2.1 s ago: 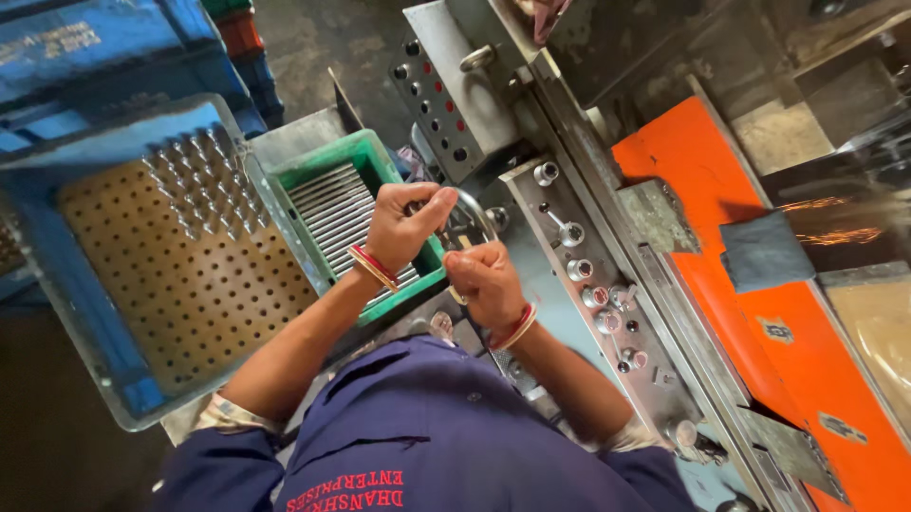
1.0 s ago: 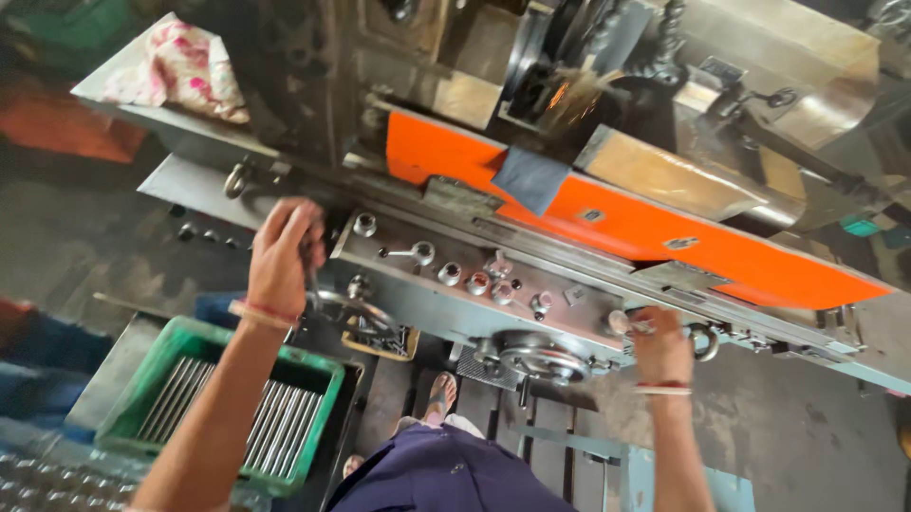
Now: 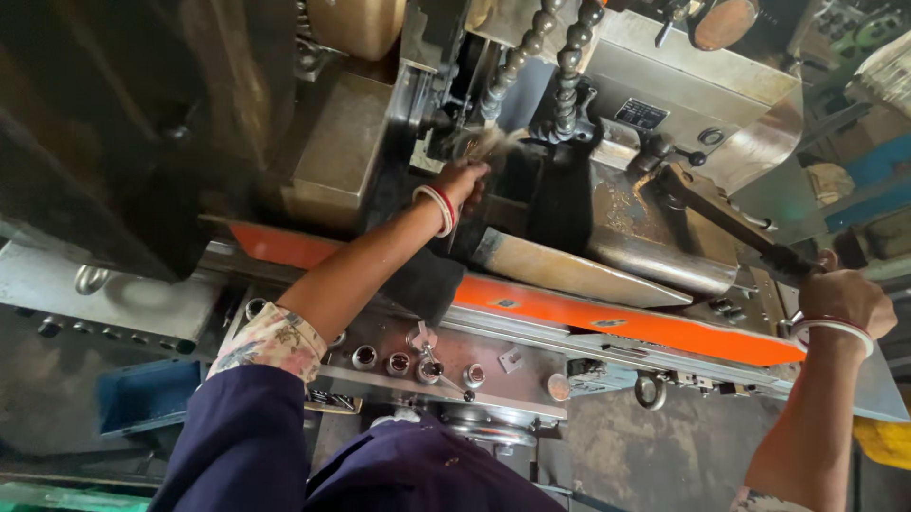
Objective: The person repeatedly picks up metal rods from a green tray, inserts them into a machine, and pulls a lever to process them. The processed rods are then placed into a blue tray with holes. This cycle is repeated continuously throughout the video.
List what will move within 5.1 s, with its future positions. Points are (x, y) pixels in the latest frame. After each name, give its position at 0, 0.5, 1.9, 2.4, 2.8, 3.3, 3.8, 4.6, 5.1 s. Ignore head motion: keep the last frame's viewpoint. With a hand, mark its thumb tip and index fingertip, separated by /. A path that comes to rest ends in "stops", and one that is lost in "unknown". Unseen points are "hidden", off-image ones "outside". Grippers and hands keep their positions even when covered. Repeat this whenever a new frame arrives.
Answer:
steel rod: hidden hidden hidden hidden (499, 194) (504, 185) (496, 187) (506, 181) (481, 155)
steel rod: hidden hidden hidden hidden (505, 145) (508, 150) (504, 151) (508, 180) (504, 171)
left hand: (487, 166)/(484, 169) (490, 195)/(487, 201) (492, 199)/(488, 203) (505, 167)/(503, 165) (501, 126)/(507, 140) (493, 119)/(499, 135) (484, 126)/(497, 139) (477, 145)/(483, 146) (473, 138)/(471, 138)
right hand: (826, 246)/(836, 291) (836, 248)/(835, 299) (840, 255)/(835, 295) (836, 258)/(827, 295) (843, 269)/(839, 309) (846, 284)/(849, 325) (850, 290)/(853, 333) (853, 280)/(848, 315) (864, 270)/(850, 306)

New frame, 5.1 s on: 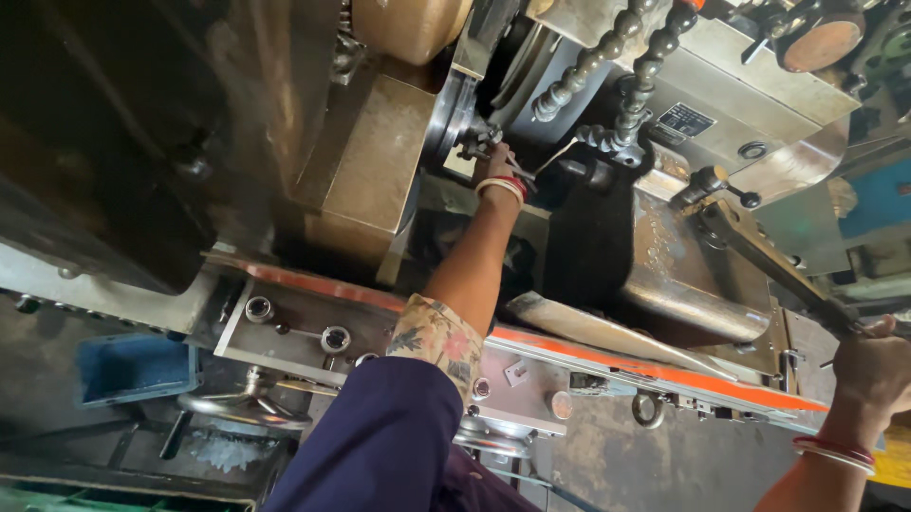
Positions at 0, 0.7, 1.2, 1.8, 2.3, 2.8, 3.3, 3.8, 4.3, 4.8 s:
steel rod: (518, 172) (536, 151) (536, 153) (538, 152) (541, 158) (541, 158) hidden hidden hidden hidden
steel rod: (527, 173) (523, 159) (524, 158) (516, 152) (518, 154) (479, 121) (84, 369) (75, 433) (34, 505) hidden
long metal lever with black grip: (780, 270) (773, 277) (761, 267) (761, 271) (771, 266) hidden hidden hidden hidden hidden
left hand: (498, 135)/(496, 134) (498, 132)/(496, 129) (497, 119)/(504, 115) (484, 120)/(498, 116) (488, 122)/(501, 114) (524, 132)/(493, 129) (51, 355)/(68, 363) (22, 431)/(48, 447) outside outside
right hand: (889, 320)/(865, 352) (860, 343)/(857, 369) (846, 314)/(838, 358) (848, 317)/(833, 357) (847, 336)/(905, 330) (350, 358)/(345, 344) (218, 383)/(238, 385) (103, 411)/(121, 435) outside/(73, 509) outside

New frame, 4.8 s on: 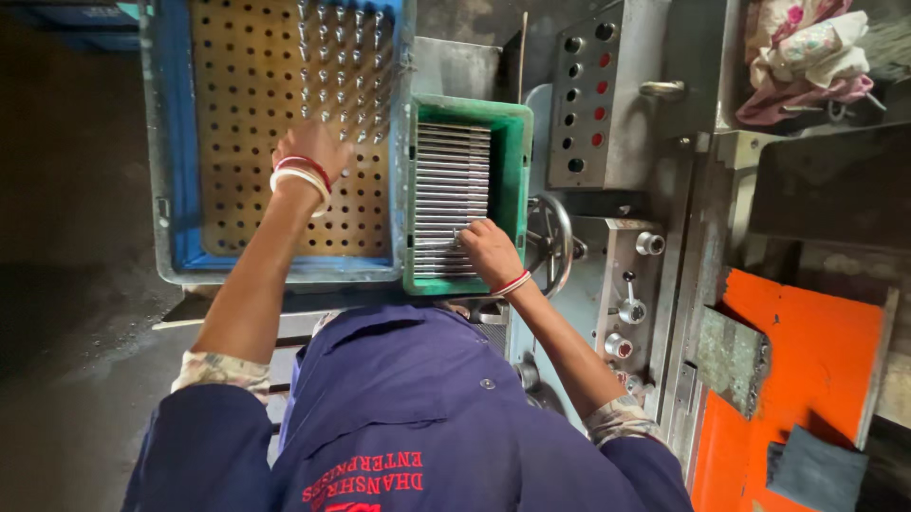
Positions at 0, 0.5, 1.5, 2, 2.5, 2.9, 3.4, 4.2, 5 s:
steel rod: (453, 235) (467, 232) (474, 225) (517, 251) (502, 262) (504, 285) (468, 174) (789, 406) hidden
left hand: (346, 147)/(328, 149) (364, 118)/(345, 114) (477, 157)/(488, 169) (529, 223)/(511, 233) (526, 237)/(501, 255) (550, 252)/(521, 268) (479, 148)/(471, 165) (892, 423)/(877, 423) (842, 456)/(830, 450)
right hand: (466, 243)/(461, 238) (460, 230)/(462, 221) (467, 259)/(486, 256) (522, 283)/(522, 280) (504, 285)/(507, 286) (515, 303)/(510, 337) (548, 340)/(529, 364) outside outside

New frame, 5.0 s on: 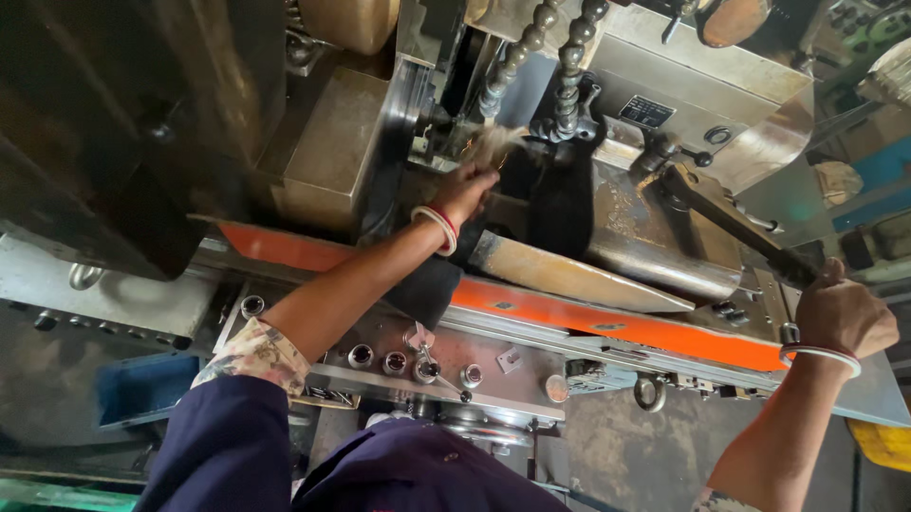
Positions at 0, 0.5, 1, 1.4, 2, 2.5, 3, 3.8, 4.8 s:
steel rod: hidden hidden (509, 198) (510, 198) (498, 228) (504, 195) (503, 194) (503, 190) (496, 140)
left hand: (497, 174)/(494, 179) (497, 197)/(496, 198) (502, 201)/(501, 204) (502, 205)/(501, 207) (516, 154)/(513, 154) (494, 124)/(495, 128) (495, 123)/(494, 143) (473, 132)/(483, 142) (477, 126)/(477, 125)
right hand: (838, 269)/(838, 306) (842, 271)/(834, 296) (844, 273)/(834, 302) (845, 274)/(828, 296) (846, 278)/(841, 314) (847, 290)/(840, 319) (851, 292)/(843, 326) (819, 301)/(822, 317) (872, 281)/(859, 311)

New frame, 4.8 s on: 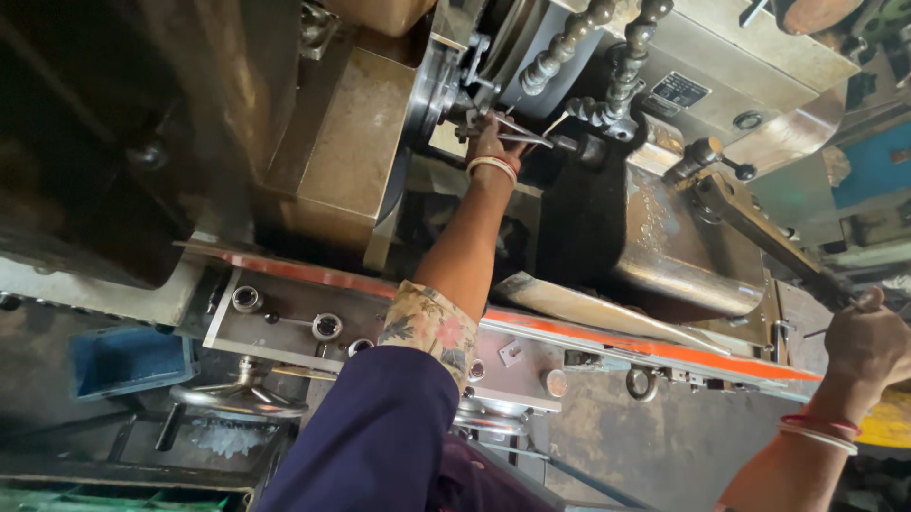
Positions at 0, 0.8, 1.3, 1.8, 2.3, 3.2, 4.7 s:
steel rod: (512, 138) (507, 145) (465, 168) (245, 348) (79, 484) outside hidden
left hand: (491, 102)/(490, 101) (486, 111)/(490, 111) (513, 172)/(506, 162) (71, 399)/(86, 417) (49, 459)/(70, 485) outside outside
right hand: (878, 294)/(857, 320) (838, 308)/(871, 316) (344, 376)/(332, 356) (231, 386)/(245, 380) (103, 461)/(114, 486) outside outside

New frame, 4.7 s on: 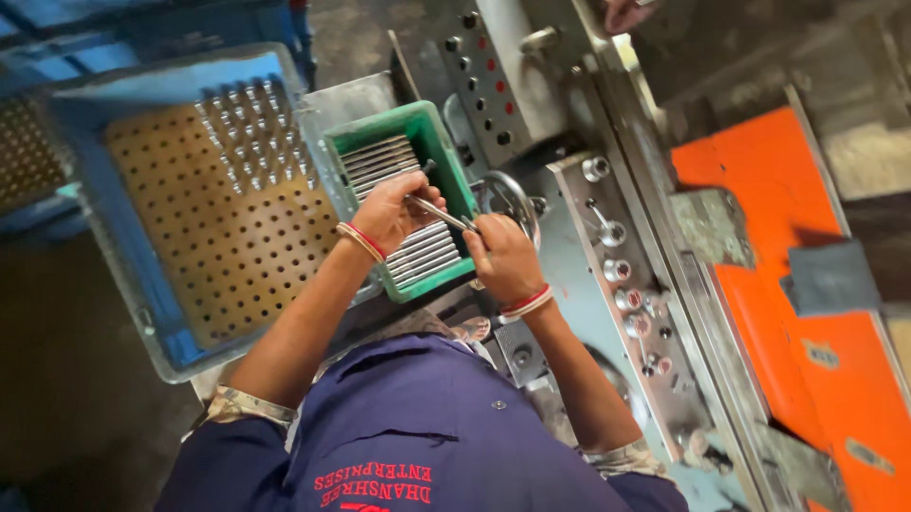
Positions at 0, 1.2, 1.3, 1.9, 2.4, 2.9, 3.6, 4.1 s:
steel rod: (440, 213) (474, 245) (474, 247) (486, 250) (398, 194) (545, 177) (820, 244) (825, 281)
left hand: (415, 173)/(422, 184) (480, 217)/(468, 237) (478, 219)/(464, 239) (512, 214)/(491, 238) (402, 170)/(403, 181) (585, 117)/(585, 121) outside/(904, 229) (815, 264)/(809, 267)
right hand: (468, 233)/(477, 234) (498, 268)/(495, 249) (487, 272)/(493, 263) (491, 271)/(496, 308) (552, 327)/(543, 335) (661, 442)/(663, 443) outside outside

